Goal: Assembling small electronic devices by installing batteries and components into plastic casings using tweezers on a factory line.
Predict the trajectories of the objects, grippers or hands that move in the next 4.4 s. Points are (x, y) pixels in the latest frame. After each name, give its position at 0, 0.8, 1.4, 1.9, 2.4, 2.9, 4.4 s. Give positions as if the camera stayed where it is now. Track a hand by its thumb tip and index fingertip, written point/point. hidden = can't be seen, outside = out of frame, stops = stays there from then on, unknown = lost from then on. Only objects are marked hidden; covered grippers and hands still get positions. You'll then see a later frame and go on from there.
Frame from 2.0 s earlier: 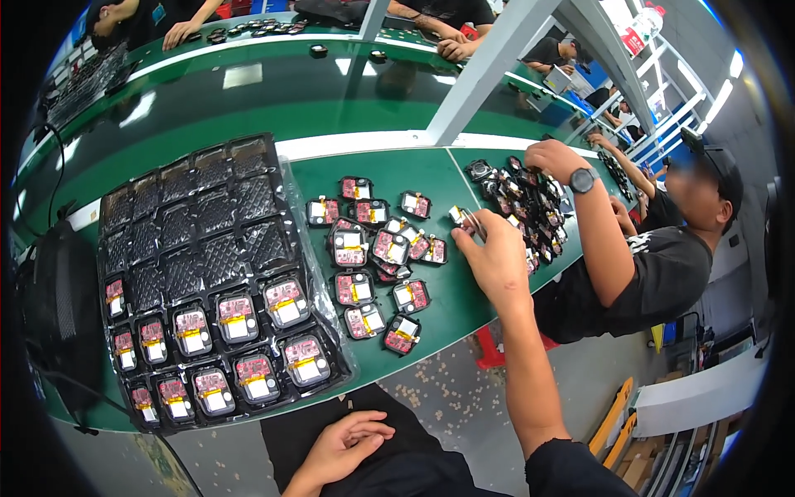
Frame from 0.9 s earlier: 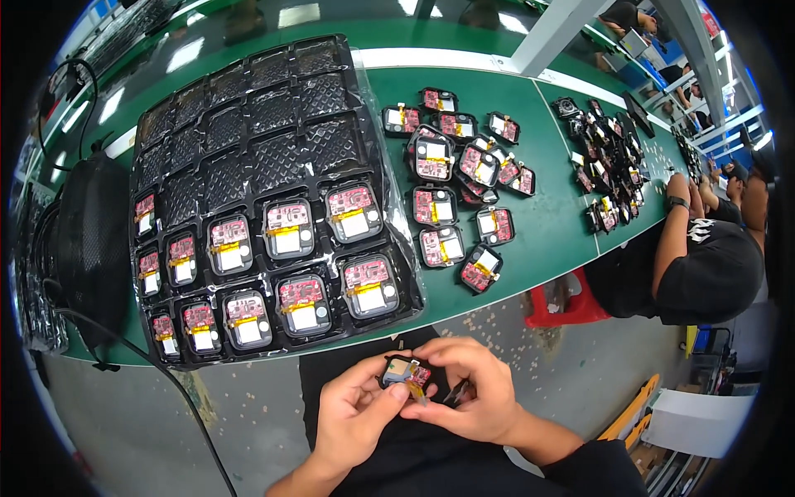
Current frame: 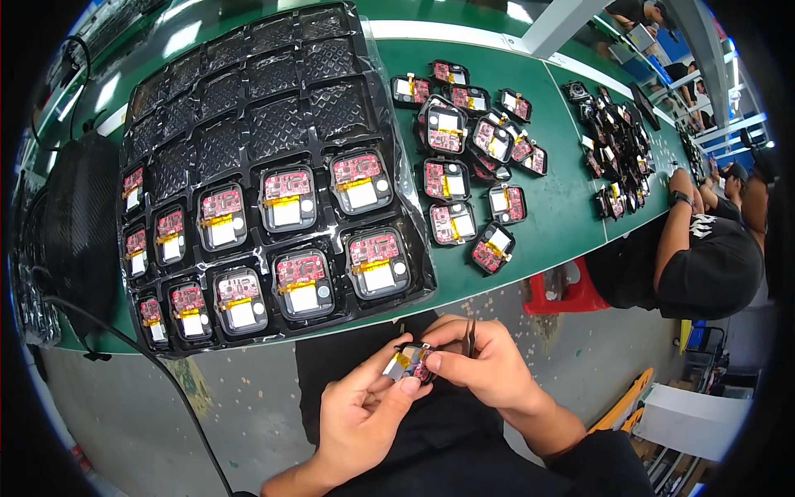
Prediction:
metal tweezers: (471, 338) (487, 344) (489, 347) (482, 354) (468, 352) (477, 358) (408, 362)
black casing with red circuit board and battery: (414, 362) (425, 372) (427, 387) (431, 393) (437, 386) (420, 367) (392, 380)
left hand: (412, 378)/(405, 334) (426, 395)/(407, 334) (425, 409)/(395, 349) (428, 411)/(419, 370) (430, 404)/(421, 366) (391, 369)/(405, 326) (411, 396)/(401, 335)
right hand: (429, 359)/(418, 346) (450, 370)/(425, 354) (466, 377)/(429, 373) (443, 383)/(423, 366) (436, 373)/(420, 366) (440, 384)/(419, 351) (453, 371)/(442, 351)

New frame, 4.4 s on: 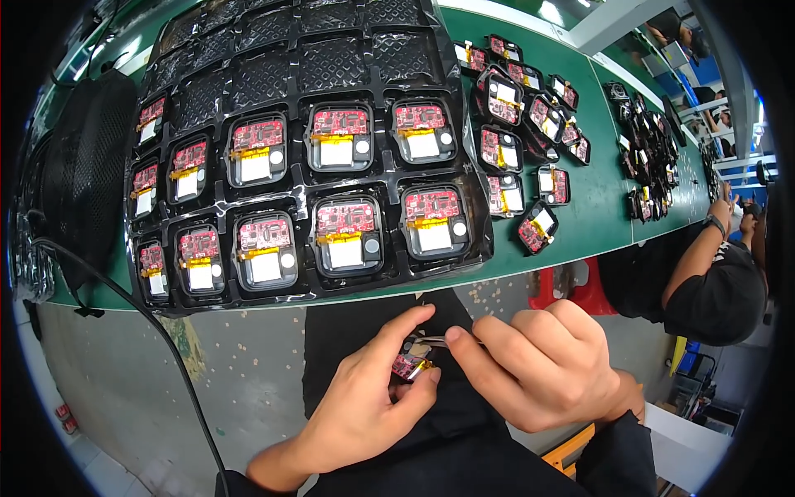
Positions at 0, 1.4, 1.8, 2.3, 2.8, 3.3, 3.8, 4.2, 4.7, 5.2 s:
metal tweezers: (437, 339) (443, 363) (479, 358) (511, 310) (469, 323) (434, 333) (443, 343) (456, 342) (463, 338) (467, 334)
black casing with red circuit board and battery: (412, 358) (419, 382) (413, 369) (402, 348) (431, 342) (415, 341) (415, 346) (418, 341) stops
left hand: (430, 377)/(427, 310) (435, 392)/(442, 335) (432, 387)/(437, 338) (409, 359)/(417, 315) (421, 357)/(429, 303) (414, 345)/(420, 298) (413, 357)/(414, 300) (419, 357)/(414, 301) (419, 352)/(413, 298) (417, 351)/(415, 299)
right hand: (483, 352)/(477, 329) (488, 362)/(484, 345) (516, 358)/(523, 343) (516, 311)/(535, 299) (441, 332)/(444, 333) (441, 357)/(431, 339) (437, 343)/(436, 333) (432, 335)/(434, 325) (430, 333)/(435, 327) (437, 329)/(442, 322)

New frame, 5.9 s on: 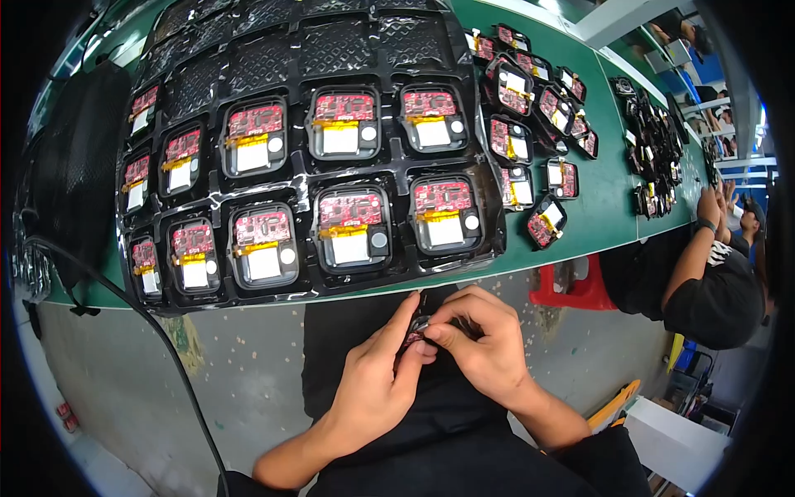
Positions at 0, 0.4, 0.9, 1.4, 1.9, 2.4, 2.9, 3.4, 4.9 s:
metal tweezers: (465, 327) (467, 326) (449, 332) (446, 326) (486, 346) (540, 89) (605, 171) (633, 241) (494, 335)
black casing with red circuit board and battery: (416, 332) (427, 338) (420, 335) (419, 331) (461, 354) (521, 75) (500, 74) stops
black casing with red circuit board and battery: hidden hidden hidden hidden hidden hidden (617, 157) (623, 212) (430, 345)
left hand: (417, 346)/(414, 294) (426, 355)/(415, 289) (422, 345)/(415, 287) (424, 342)/(426, 282) (462, 367)/(446, 290) (463, 378)/(467, 326) (462, 370)/(472, 331) (474, 373)/(486, 339) (421, 376)/(418, 324)
right hand: (431, 328)/(437, 316) (438, 336)/(435, 312) (436, 341)/(419, 318) (432, 327)/(426, 310) (493, 342)/(478, 329) (526, 91)/(542, 70) (604, 180)/(615, 185) (613, 224)/(633, 223) (439, 364)/(452, 320)

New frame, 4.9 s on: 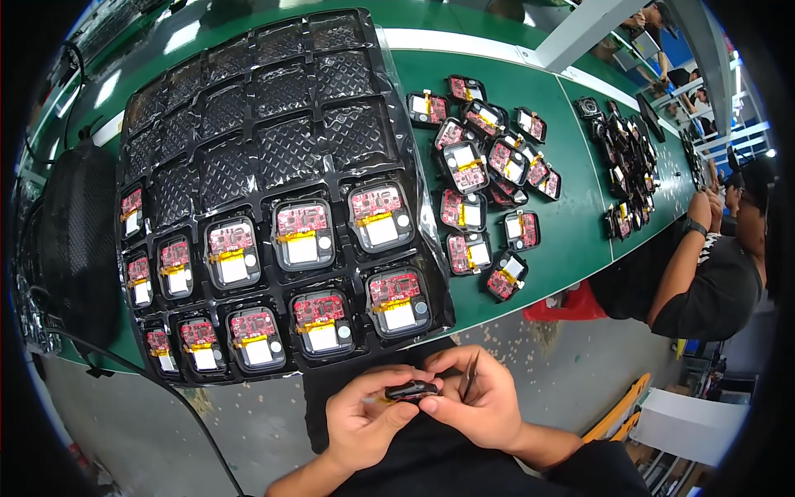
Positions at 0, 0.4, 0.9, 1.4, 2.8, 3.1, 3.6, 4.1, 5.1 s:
metal tweezers: (470, 376) (467, 364) (457, 361) (457, 359) (456, 370) (454, 373) (453, 374) (446, 390) (421, 391)
black casing with red circuit board and battery: (411, 390) (418, 385) (406, 375) (406, 375) (413, 403) (409, 408) (405, 405) (391, 404) (384, 400)
left hand: (405, 418)/(399, 373) (423, 400)/(408, 363) (412, 390)/(392, 350) (411, 393)/(390, 349) (430, 435)/(393, 390) (434, 446)/(383, 394) (422, 439)/(382, 392) (406, 437)/(369, 381) (394, 406)/(371, 357)
right hand: (422, 405)/(430, 366) (424, 385)/(425, 359) (415, 382)/(412, 348) (417, 385)/(414, 346) (425, 409)/(412, 376) (423, 415)/(408, 379) (418, 416)/(405, 378) (419, 421)/(403, 364) (454, 395)/(442, 382)

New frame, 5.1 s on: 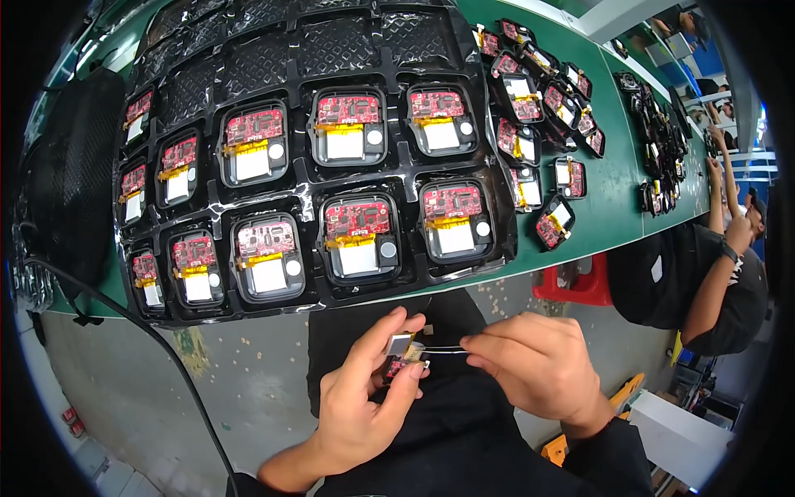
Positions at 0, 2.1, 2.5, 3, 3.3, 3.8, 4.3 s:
metal tweezers: (447, 350) (485, 322) (490, 312) (465, 346) (475, 363) (479, 363) (483, 350)
black casing with red circuit board and battery: (405, 359) (391, 357) (415, 353) (421, 352) (418, 347) (418, 348) (424, 347)
left hand: (414, 367)/(395, 307) (396, 368)/(391, 307) (414, 361)/(424, 320) (421, 367)/(422, 304) (417, 356)/(414, 299) (416, 352)/(409, 302) (423, 365)/(420, 305)
right hand: (482, 357)/(472, 341) (502, 346)/(494, 325) (491, 318)/(487, 282) (448, 350)/(445, 330) (437, 352)/(440, 341) (436, 351)/(442, 339) (434, 352)/(439, 333)

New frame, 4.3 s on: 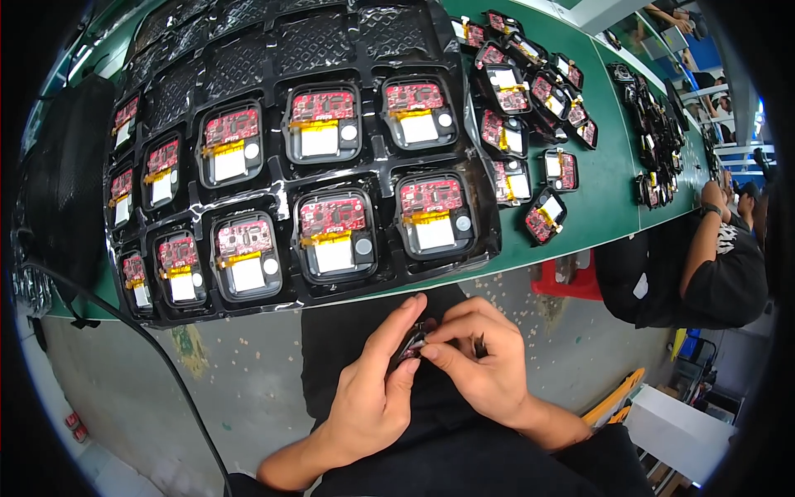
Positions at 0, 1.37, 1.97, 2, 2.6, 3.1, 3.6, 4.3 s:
metal tweezers: (476, 347) (605, 62) (616, 79) (616, 79) (625, 129) (491, 384) (509, 339) (488, 317)
black casing with red circuit board and battery: (412, 344) (468, 42) stops
black casing with red circuit board and battery: hidden hidden (597, 112) (592, 115) (606, 143) (448, 371) (435, 355) (436, 331)
left hand: (415, 363)/(410, 301) (446, 398)/(454, 329) (451, 393)/(463, 334) (450, 392)/(463, 335) (449, 392)/(463, 337) (429, 366)/(443, 319) (431, 374)/(422, 310) (437, 356)/(417, 310)
right hand: (426, 349)/(431, 329) (609, 76)/(618, 70) (618, 89)/(618, 83) (621, 88)/(620, 83) (606, 148)/(623, 138) (451, 408)/(456, 329) (452, 369)/(451, 323) (441, 333)/(446, 317)

